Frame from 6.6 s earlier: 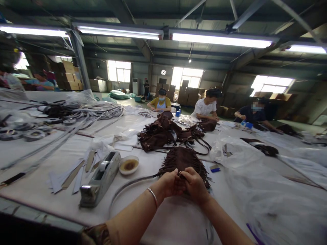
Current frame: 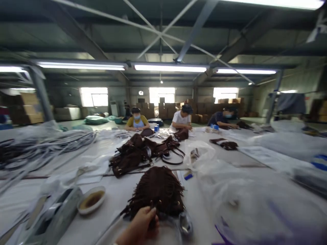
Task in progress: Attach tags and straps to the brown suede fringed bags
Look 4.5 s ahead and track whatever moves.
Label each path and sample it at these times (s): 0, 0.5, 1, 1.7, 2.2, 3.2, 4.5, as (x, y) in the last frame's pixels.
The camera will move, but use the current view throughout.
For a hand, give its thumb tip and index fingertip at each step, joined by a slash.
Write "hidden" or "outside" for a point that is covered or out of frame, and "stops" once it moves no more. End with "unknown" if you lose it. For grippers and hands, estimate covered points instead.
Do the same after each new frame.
brown suede fringed bag: (158, 191) (159, 189) (159, 187) (150, 190) (150, 191) stops
white wrapping paper: hidden hidden outside (162, 233) (161, 242) (148, 220) (154, 221)

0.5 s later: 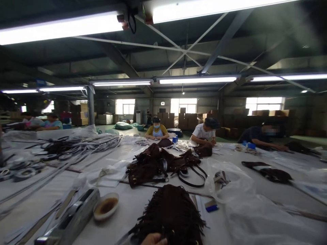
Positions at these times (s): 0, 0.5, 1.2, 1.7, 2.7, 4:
brown suede fringed bag: (174, 215) (174, 213) (164, 213) (164, 215) (163, 216) (165, 217)

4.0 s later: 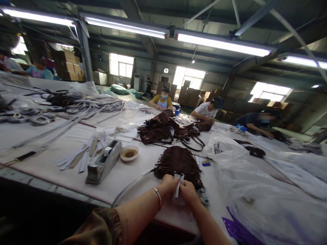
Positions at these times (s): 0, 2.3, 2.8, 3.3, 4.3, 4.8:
brown suede fringed bag: (178, 164) (138, 162) hidden hidden (173, 162) (174, 162)
white wrapping paper: (178, 184) hidden hidden (168, 178) hidden hidden
left hand: (181, 178)/(180, 182) outside unknown
right hand: (178, 182)/(177, 187) (79, 172)/(86, 176) (89, 188)/(88, 192) (169, 172)/(174, 178) (173, 177)/(177, 181) (172, 177)/(176, 181)

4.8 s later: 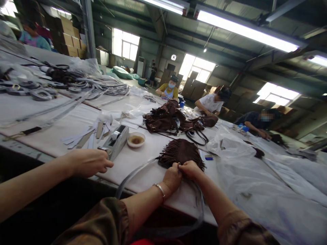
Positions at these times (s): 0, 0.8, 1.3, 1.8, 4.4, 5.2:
left hand: (180, 171)/(179, 169) (179, 167)/(181, 169) (182, 164)/(181, 168) (178, 171)/(178, 178) (177, 174)/(177, 178) (177, 176)/(178, 173)
right hand: (178, 167)/(183, 170) (180, 167)/(183, 173) (181, 167)/(182, 173) (179, 165)/(180, 173) (169, 166)/(172, 171) (177, 174)/(178, 178)

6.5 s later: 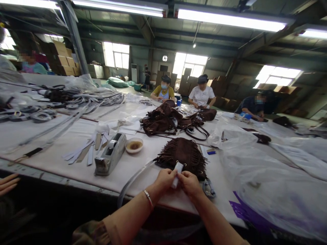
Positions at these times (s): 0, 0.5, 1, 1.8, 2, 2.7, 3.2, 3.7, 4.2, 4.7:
brown suede fringed bag: (182, 154) (182, 154) (185, 152) (185, 136) stops
plastic-sleeved shoulder strap: (128, 183) (128, 183) (143, 168) (195, 165) (145, 167) (161, 202) (132, 200) (113, 200) (102, 193) (101, 197)
white wrapping paper: (177, 174) (177, 172) (182, 145) stops
left hand: (177, 169)/(176, 176) (174, 167)/(175, 175) (176, 163)/(178, 161) (174, 155)/(175, 152) (177, 200)/(179, 193) (156, 204)/(156, 204) (191, 223)/(191, 207) (186, 236)/(178, 216) (194, 203)/(195, 183) (191, 203)/(196, 201)
right hand: (178, 172)/(181, 178) (191, 174)/(190, 173) (202, 185)/(204, 174) (202, 176)/(200, 171) (207, 185)/(208, 173) (207, 196)/(209, 199) (199, 197)/(198, 191) (204, 178)/(205, 184) (196, 181)/(200, 192) (191, 203)/(199, 215)

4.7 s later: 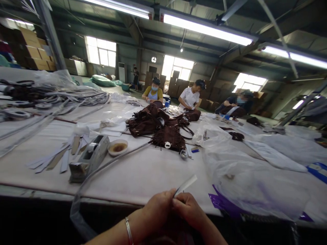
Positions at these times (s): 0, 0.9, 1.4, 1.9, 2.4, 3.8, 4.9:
plastic-sleeved shoulder strap: (76, 208) (80, 213) (123, 183) (102, 192) (79, 201) (77, 203) (80, 199)
left hand: (174, 201)/(178, 199) (169, 223)/(168, 211) (142, 222)/(136, 217) (169, 206)/(174, 187) (168, 195)/(169, 196) (166, 188)/(166, 189) (172, 186)/(169, 187)

